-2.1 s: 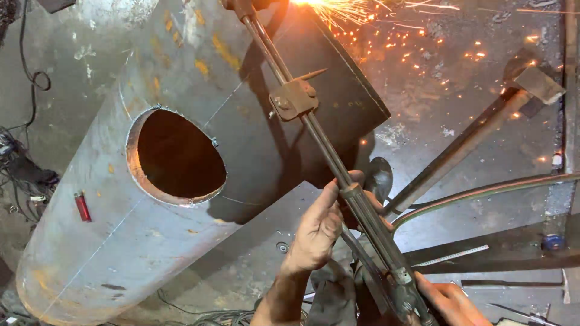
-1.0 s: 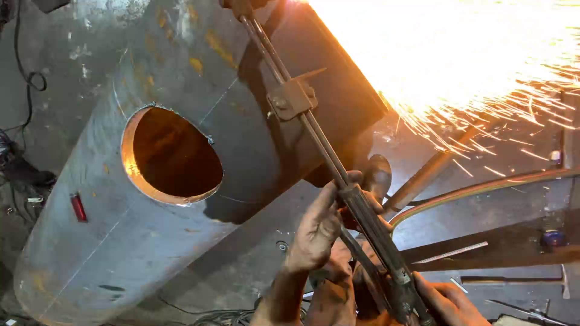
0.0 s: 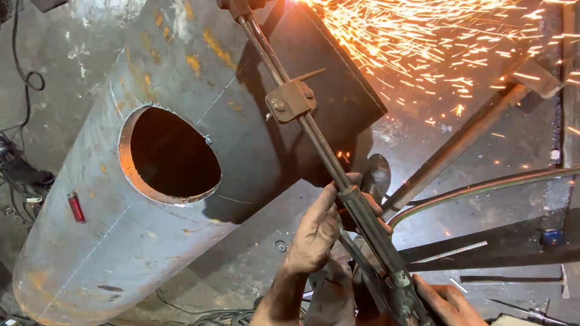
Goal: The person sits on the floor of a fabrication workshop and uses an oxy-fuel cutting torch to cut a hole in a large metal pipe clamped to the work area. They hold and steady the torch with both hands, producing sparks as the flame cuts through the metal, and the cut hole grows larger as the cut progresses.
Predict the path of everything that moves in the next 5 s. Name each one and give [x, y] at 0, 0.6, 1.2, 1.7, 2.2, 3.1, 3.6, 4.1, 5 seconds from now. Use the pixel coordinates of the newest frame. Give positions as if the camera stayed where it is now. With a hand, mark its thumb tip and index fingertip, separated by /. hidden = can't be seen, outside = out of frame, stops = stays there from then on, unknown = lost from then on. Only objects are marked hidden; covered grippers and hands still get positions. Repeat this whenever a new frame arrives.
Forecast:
oxy-fuel cutting torch: [334, 168] [334, 169] [334, 170] [332, 171] [331, 174] [330, 177] stops
left hand: [328, 227]/[356, 175] [327, 226]/[357, 177] [329, 224]/[356, 178] [325, 229]/[357, 179] [324, 232]/[357, 180] [328, 231]/[358, 183] stops
right hand: [425, 308]/[418, 278] [425, 316]/[418, 280] [426, 315]/[420, 282] [428, 314]/[418, 282] [420, 318]/[418, 287] [419, 318]/[415, 290] stops

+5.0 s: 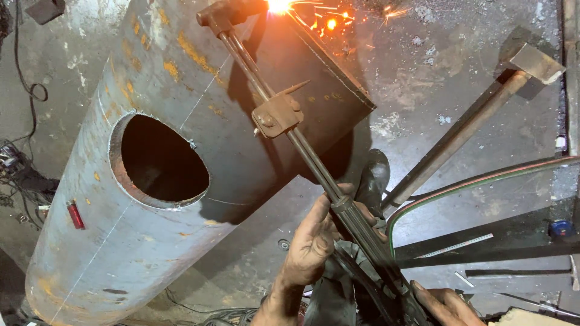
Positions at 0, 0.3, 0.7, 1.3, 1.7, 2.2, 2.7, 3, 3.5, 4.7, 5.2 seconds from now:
left hand: [319, 242]/[351, 187] [320, 242]/[351, 188] [319, 240]/[349, 187] [321, 240]/[350, 188] [321, 239]/[348, 187] [316, 236]/[342, 182] [315, 240]/[344, 186] [316, 237]/[345, 185] [319, 238]/[346, 187] [320, 250]/[349, 186] [344, 255]/[349, 225]
right hand: [430, 310]/[421, 285] [428, 312]/[421, 285] [427, 310]/[419, 286] [427, 312]/[418, 286] [427, 311]/[416, 286] [407, 317]/[411, 281] [420, 313]/[415, 283] [420, 313]/[416, 283] [424, 315]/[415, 287] [426, 306]/[416, 282] [434, 302]/[420, 281]

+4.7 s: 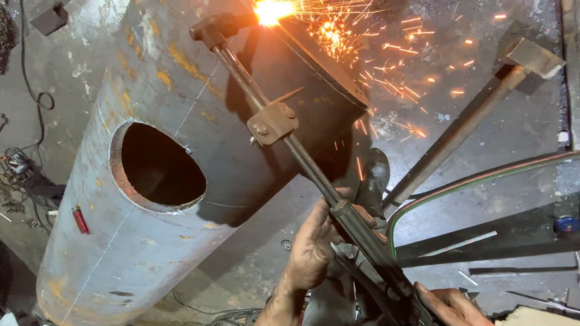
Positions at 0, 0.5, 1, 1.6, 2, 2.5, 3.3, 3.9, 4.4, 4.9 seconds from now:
oxy-fuel cutting torch: [324, 183] [329, 173] [347, 149] [345, 155] [343, 154] [340, 154] [340, 152] [339, 155] [336, 157] [332, 158]
left hand: [319, 252]/[350, 190] [347, 259]/[352, 229] [386, 323]/[383, 292] [387, 321]/[391, 299] [386, 321]/[387, 296] [387, 321]/[389, 297] [377, 308]/[374, 282] [394, 325]/[402, 299] [393, 325]/[400, 288] [389, 322]/[390, 288]
right hand: [435, 314]/[425, 289] [444, 310]/[428, 287] [434, 315]/[433, 282] [426, 311]/[426, 280] [427, 312]/[424, 280] [427, 315]/[425, 283] [423, 316]/[420, 280] [420, 316]/[418, 279] [423, 315]/[418, 280] [424, 315]/[419, 280]

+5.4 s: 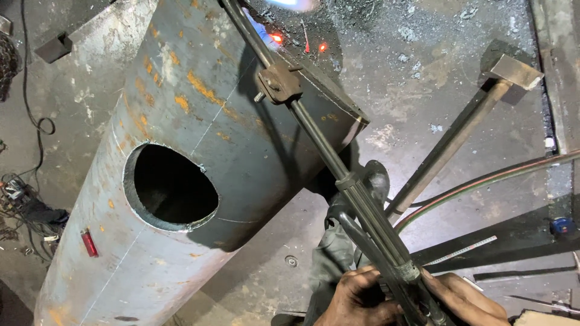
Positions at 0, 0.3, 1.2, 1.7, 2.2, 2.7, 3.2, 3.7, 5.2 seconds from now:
oxy-fuel cutting torch: [332, 158] [348, 172] [332, 158] [331, 154] [307, 122] [310, 100] [306, 94] [298, 85] [298, 85]
left hand: [397, 311]/[400, 281] [333, 254]/[344, 210] [345, 221]/[360, 159] [350, 223]/[355, 157] [331, 244]/[338, 149] [343, 242]/[346, 142] [337, 244]/[343, 148] [328, 245]/[333, 139] [331, 231]/[341, 136]
right hand: [444, 310]/[431, 272] [488, 305]/[467, 284] [429, 283]/[429, 250] [436, 269]/[432, 239] [419, 162]/[412, 148] [413, 153]/[404, 142] [416, 155]/[405, 146] [415, 152]/[405, 144] [447, 153]/[423, 149]

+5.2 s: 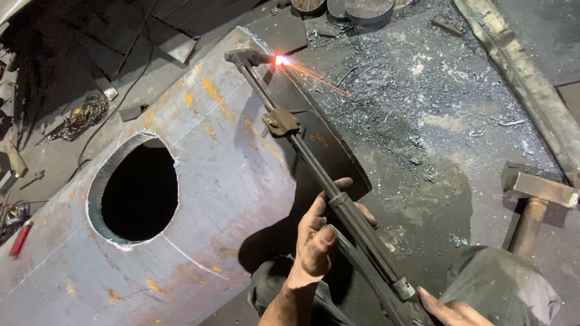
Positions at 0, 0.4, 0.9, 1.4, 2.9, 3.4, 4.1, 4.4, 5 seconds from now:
oxy-fuel cutting torch: [322, 176] [318, 176] [310, 173] [310, 173] [311, 176] [310, 177] stops
left hand: [328, 233]/[349, 180] [329, 231]/[347, 178] [321, 226]/[339, 176] [324, 225]/[340, 180] [323, 229]/[341, 183] [322, 230]/[340, 185] [325, 231]/[342, 186] stops
right hand: [461, 302]/[433, 289] [445, 325]/[418, 296] [417, 323]/[404, 284] [416, 321]/[404, 284] outside/[411, 289] [434, 325]/[411, 289] [427, 324]/[413, 292] [434, 321]/[410, 296] outside/[412, 292]

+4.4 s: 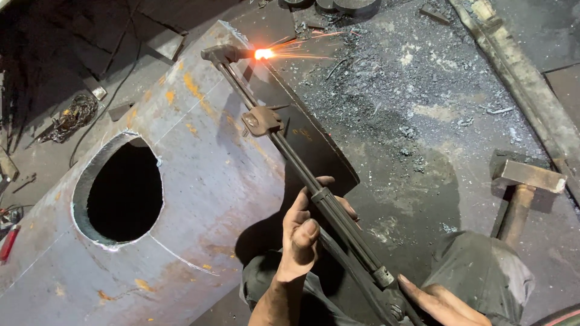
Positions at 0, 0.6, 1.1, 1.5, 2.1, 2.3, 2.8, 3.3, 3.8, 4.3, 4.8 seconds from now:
oxy-fuel cutting torch: [303, 171] [302, 173] [299, 175] [299, 177] [300, 179] [300, 179] [298, 181] [298, 184] [299, 186] stops
left hand: [313, 224]/[330, 179] [313, 223]/[329, 181] [312, 224]/[326, 182] [312, 225]/[326, 186] [315, 227]/[326, 187] [314, 228]/[327, 188] [312, 230]/[325, 190] [312, 232]/[326, 194] [314, 235]/[327, 197] [314, 240]/[327, 200] [315, 243]/[328, 203]
right hand: [427, 306]/[403, 283] [425, 314]/[404, 279] [426, 316]/[403, 281] [431, 318]/[403, 287] [430, 322]/[403, 286] [429, 323]/[400, 286] [423, 324]/[402, 285] outside/[401, 290] outside/[401, 290] outside/[401, 291] outside/[401, 295]

